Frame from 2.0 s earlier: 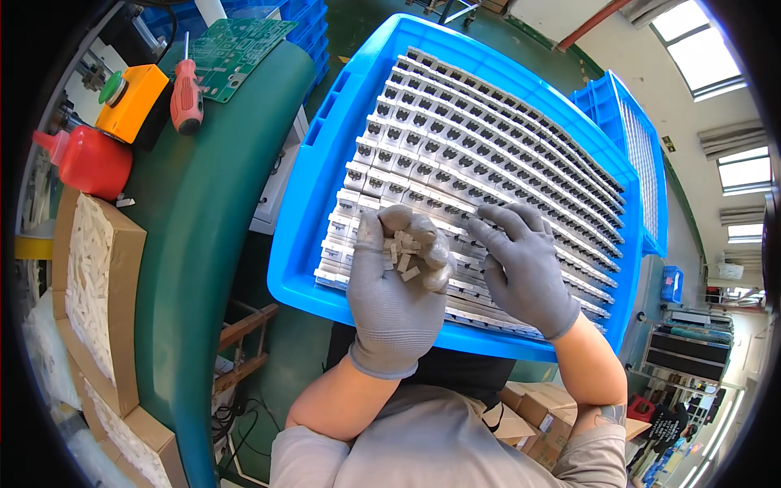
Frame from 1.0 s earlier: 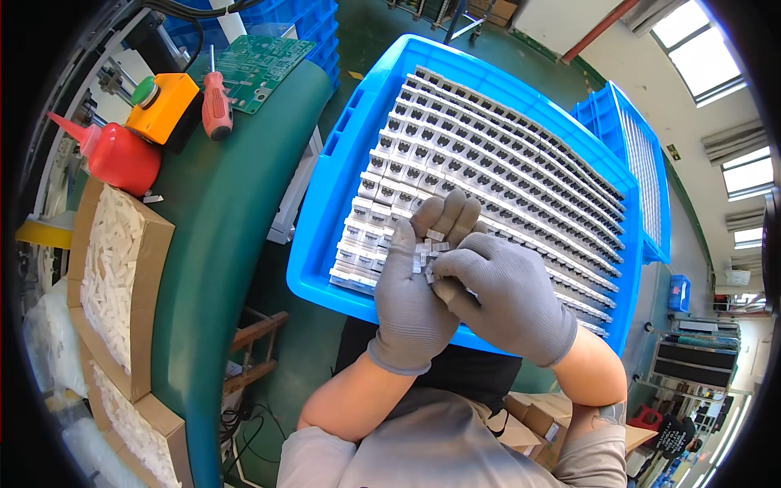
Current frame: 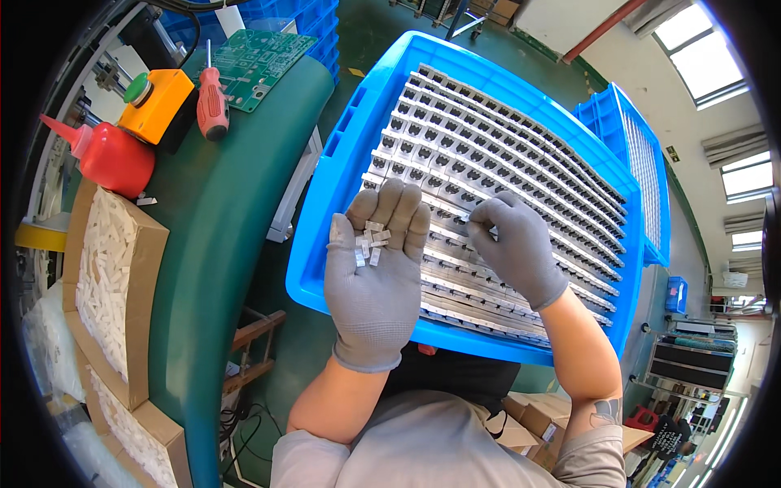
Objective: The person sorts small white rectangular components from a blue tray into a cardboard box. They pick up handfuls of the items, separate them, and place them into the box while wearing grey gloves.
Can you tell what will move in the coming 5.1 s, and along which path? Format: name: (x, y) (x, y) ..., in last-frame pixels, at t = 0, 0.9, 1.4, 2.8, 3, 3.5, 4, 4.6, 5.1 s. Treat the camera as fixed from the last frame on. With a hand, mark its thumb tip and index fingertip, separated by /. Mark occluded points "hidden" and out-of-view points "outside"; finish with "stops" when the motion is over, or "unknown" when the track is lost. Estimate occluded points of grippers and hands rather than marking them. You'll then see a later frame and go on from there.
handful of small white rectangular pieces: (371, 242) (372, 242) (372, 243) (345, 237) (344, 238) (345, 238) (344, 239) (346, 240) (402, 257)
left hand: (330, 221)/(369, 197) (333, 220)/(370, 202) (328, 221)/(373, 197) (304, 210)/(346, 201) (301, 209)/(347, 208) (308, 214)/(342, 206) (297, 218)/(345, 198) (301, 218)/(349, 188) (368, 229)/(414, 194)
right hand: (474, 225)/(480, 225) (497, 242)/(475, 228) (488, 251)/(468, 228) (465, 217)/(469, 215) (463, 218)/(467, 216) (462, 217)/(466, 214) (472, 221)/(461, 212) (473, 240)/(456, 220) (430, 267)/(435, 257)

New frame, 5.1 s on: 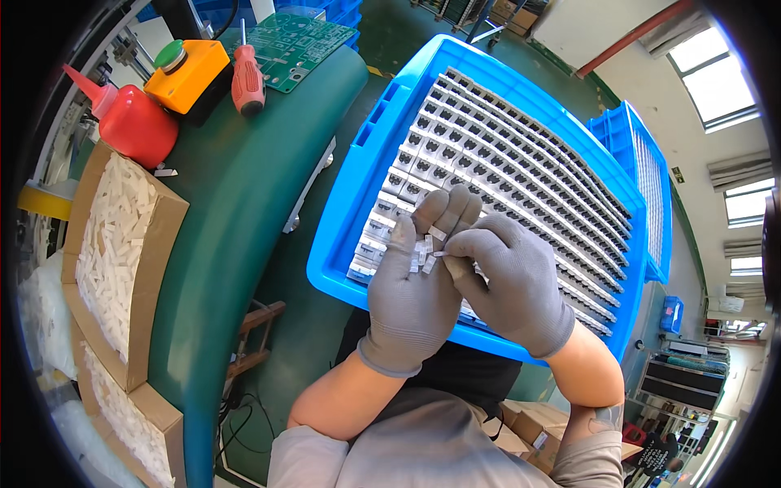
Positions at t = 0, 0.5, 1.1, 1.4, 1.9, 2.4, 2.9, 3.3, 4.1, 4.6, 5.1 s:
handful of small white rectangular pieces: (425, 251) (365, 234) hidden hidden hidden (363, 230) (410, 251) (399, 248) hidden hidden hidden
small white rectangular piece: (439, 254) (471, 205) (456, 207) hidden hidden hidden hidden hidden hidden hidden hidden
small white rectangular piece: hidden hidden hidden hidden hidden hidden (421, 255) (434, 254) hidden hidden (440, 195)
left hand: (392, 221)/(441, 190) (333, 197)/(363, 188) (331, 197)/(363, 189) (329, 197)/(364, 185) (329, 197)/(364, 186) (328, 200)/(366, 186) (373, 221)/(424, 191) (363, 217)/(408, 191) (297, 214)/(336, 205) stops
right hand: (452, 263)/(458, 253) (476, 210)/(483, 208) (465, 211)/(468, 206) (475, 220)/(464, 206) (475, 241)/(452, 214) (472, 239)/(452, 210) (427, 273)/(433, 255) (450, 259)/(457, 246) (445, 200)/(452, 199) stops

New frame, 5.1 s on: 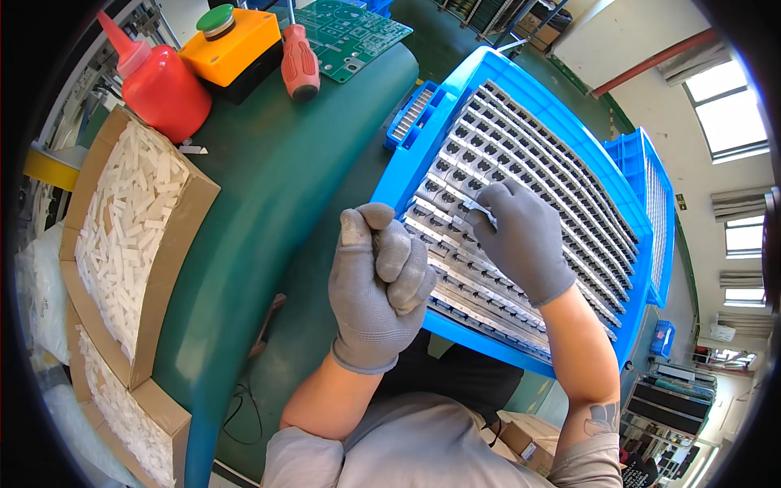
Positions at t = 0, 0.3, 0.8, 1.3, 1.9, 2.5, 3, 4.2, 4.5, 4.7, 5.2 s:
handful of small white rectangular pieces: hidden hidden (386, 250) (445, 257) (437, 252) (358, 246) hidden (422, 259) (435, 257) (442, 262) (411, 262)
small white rectangular piece: hidden hidden hidden hidden (478, 275) (465, 196) hidden hidden hidden hidden hidden
small white rectangular piece: hidden hidden hidden hidden hidden hidden hidden hidden hidden (450, 257) (468, 276)
left hand: (342, 212)/(392, 204) (342, 214)/(394, 206) (349, 209)/(403, 199) (413, 226)/(466, 201) (400, 222)/(450, 203) (320, 226)/(361, 209) unknown
right hand: (483, 211)/(488, 206) (492, 223)/(480, 205) (490, 235)/(474, 211) (459, 280)/(468, 271) (485, 283)/(492, 274) (471, 202)/(478, 202) (465, 201)/(472, 199) (446, 267)/(438, 248) (455, 270)/(449, 252) (462, 271)/(461, 252) (469, 288)/(476, 272)

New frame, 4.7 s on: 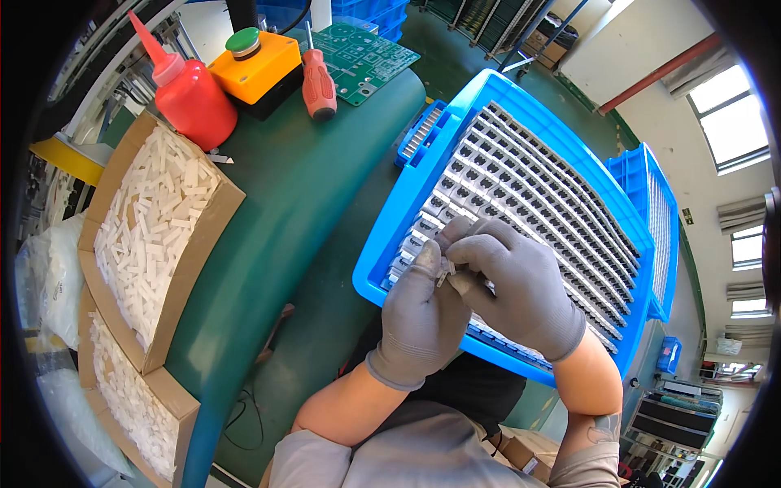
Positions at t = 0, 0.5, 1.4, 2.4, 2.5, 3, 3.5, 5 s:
handful of small white rectangular pieces: (443, 271) (414, 269) (356, 266) hidden hidden (360, 268) (361, 268) hidden
small white rectangular piece: (450, 266) (466, 283) (451, 202) hidden hidden hidden hidden hidden
left hand: (422, 240)/(471, 220) (449, 251)/(477, 233) (324, 236)/(346, 208) unknown
right hand: (462, 279)/(460, 261) (467, 295)/(474, 280) (458, 207)/(462, 206) (455, 208)/(453, 195) (451, 206)/(452, 196) (446, 229)/(448, 203) (430, 245)/(442, 206) (562, 373)/(569, 368)

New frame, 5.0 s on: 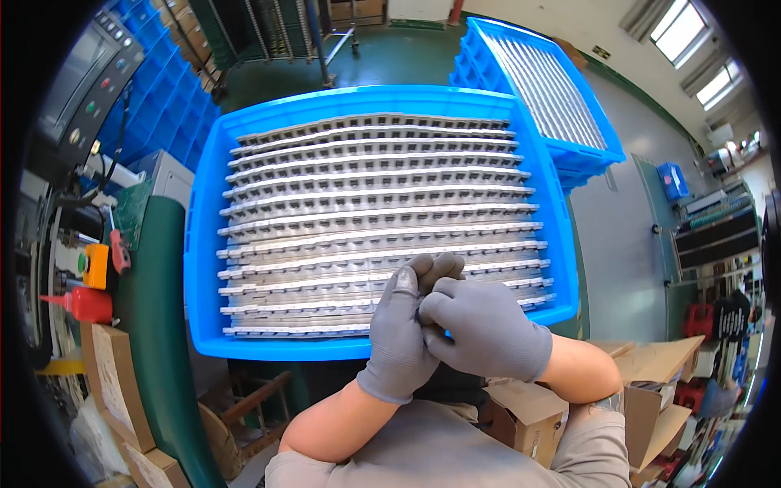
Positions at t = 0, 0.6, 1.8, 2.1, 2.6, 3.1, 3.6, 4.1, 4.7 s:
handful of small white rectangular pieces: hidden hidden (434, 276) (434, 278) (448, 280) hidden hidden hidden (439, 245)
left hand: (400, 273)/(428, 256) (414, 253)/(441, 248) (407, 253)/(447, 242) (417, 251)/(465, 236) (438, 258)/(468, 243) (424, 252)/(450, 256) (435, 200)/(457, 223) (430, 203)/(451, 224) (430, 207)/(460, 232)
right hand: (430, 328)/(435, 319) (545, 207)/(546, 208) (498, 256)/(492, 237) (452, 278)/(445, 268) (461, 270)/(460, 263) (510, 212)/(508, 204) (536, 212)/(535, 207) (535, 212)/(533, 205) (542, 227)/(533, 212)

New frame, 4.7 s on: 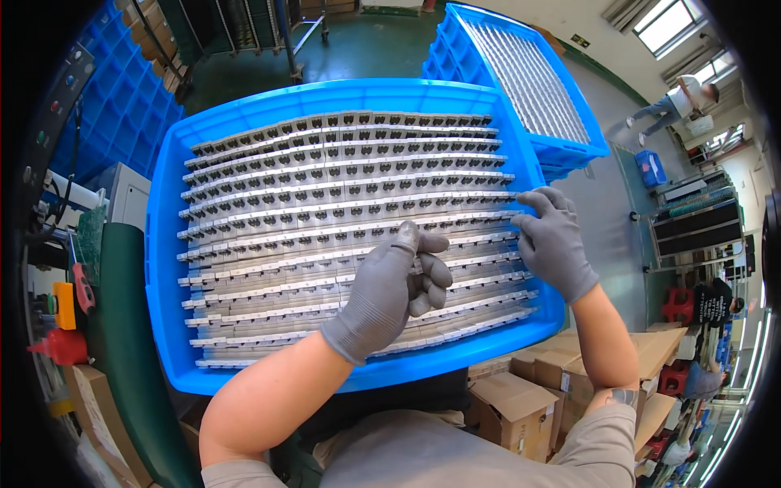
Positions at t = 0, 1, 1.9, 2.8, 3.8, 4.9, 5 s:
handful of small white rectangular pieces: (416, 265) (428, 278) hidden hidden hidden hidden hidden
left hand: (405, 223)/(440, 248) (418, 230)/(457, 261) (417, 231)/(451, 253) (413, 227)/(455, 250) (394, 227)/(430, 255) (412, 229)/(447, 258) (409, 229)/(447, 257)
right hand: (527, 234)/(517, 217) (445, 281)/(449, 274) (507, 217)/(509, 211) (509, 226)/(503, 213) (487, 221)/(487, 213) (496, 221)/(492, 212) (499, 225)/(492, 216)

